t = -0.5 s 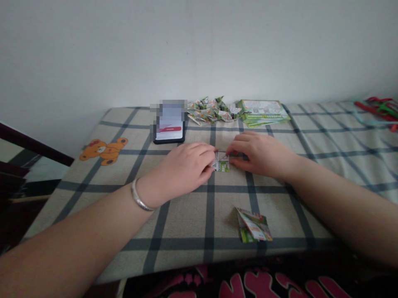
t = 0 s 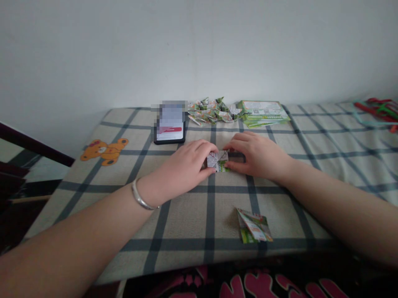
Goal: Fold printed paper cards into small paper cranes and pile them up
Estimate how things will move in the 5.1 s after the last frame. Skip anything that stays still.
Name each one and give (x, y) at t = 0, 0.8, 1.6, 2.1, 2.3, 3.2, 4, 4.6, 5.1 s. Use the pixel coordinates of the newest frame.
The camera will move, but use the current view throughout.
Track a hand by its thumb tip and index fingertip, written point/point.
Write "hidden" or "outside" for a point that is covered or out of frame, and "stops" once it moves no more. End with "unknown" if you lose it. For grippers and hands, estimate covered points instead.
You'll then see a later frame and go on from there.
left hand: (213, 169)/(216, 155) (212, 153)/(215, 151) (213, 166)/(214, 169) (213, 168)/(214, 169) (210, 165)/(211, 165) (212, 167)/(209, 164) (207, 161)/(203, 164) (207, 160)/(203, 163) (209, 158)/(203, 163)
right hand: (226, 164)/(225, 152) (228, 158)/(229, 158) (231, 164)/(227, 162) (228, 167)/(220, 167) (227, 168)/(226, 168) (227, 168)/(224, 163) (228, 158)/(229, 160) (224, 159)/(225, 164) (221, 160)/(224, 165)

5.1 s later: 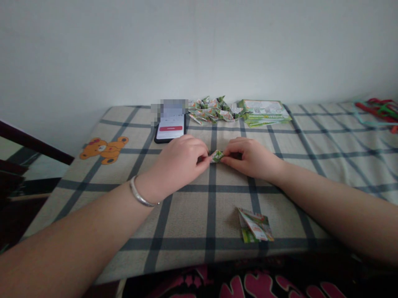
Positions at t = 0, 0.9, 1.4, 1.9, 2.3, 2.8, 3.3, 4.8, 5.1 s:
left hand: (211, 157)/(205, 163) (211, 156)/(205, 161) (216, 162)/(212, 166) (213, 161)/(215, 154) (215, 161)/(216, 155) (216, 162)/(214, 162) (215, 168)/(217, 165) (203, 167)/(214, 171) (204, 168)/(209, 173)
right hand: (222, 159)/(226, 164) (224, 157)/(224, 154) (226, 159)/(230, 162) (226, 156)/(230, 161) (227, 155)/(230, 159) (227, 155)/(231, 160) (228, 156)/(231, 157) (238, 161)/(232, 166) (242, 161)/(238, 167)

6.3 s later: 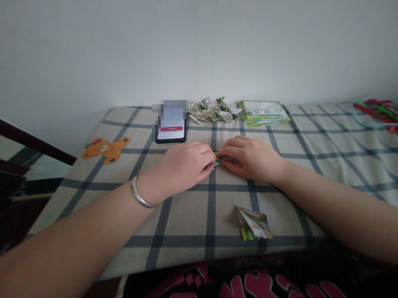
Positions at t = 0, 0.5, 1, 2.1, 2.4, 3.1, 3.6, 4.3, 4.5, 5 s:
folded green and white printed paper: (217, 159) (215, 158) (216, 154) (220, 151) (218, 151) (217, 154) (216, 158) stops
left hand: (212, 167)/(207, 166) (212, 164)/(212, 159) (211, 156)/(214, 154) (214, 156)/(219, 149) (215, 159)/(219, 148) (213, 155)/(216, 148) (211, 157)/(217, 153) (213, 162)/(217, 161) (212, 161)/(217, 161) (209, 161)/(216, 161)
right hand: (224, 162)/(220, 157) (225, 160)/(222, 158) (225, 157)/(223, 158) (225, 156)/(227, 153) (224, 155)/(226, 151) (222, 154)/(221, 150) (223, 155)/(220, 155) (222, 161)/(220, 162) (223, 161)/(221, 163) (222, 166)/(217, 168)

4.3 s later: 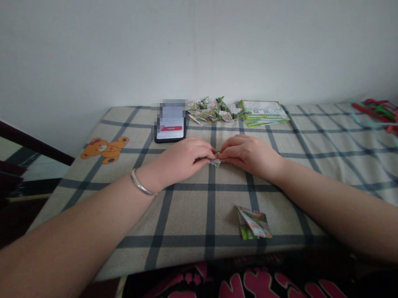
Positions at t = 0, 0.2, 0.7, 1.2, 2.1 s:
left hand: (212, 161)/(217, 160) (212, 160)/(216, 160) (208, 160)/(215, 160) (209, 157)/(217, 152) (213, 160)/(215, 150)
right hand: (222, 160)/(219, 161) (222, 160)/(220, 163) (222, 166)/(217, 167) (223, 168)/(221, 170) (220, 167)/(221, 151)

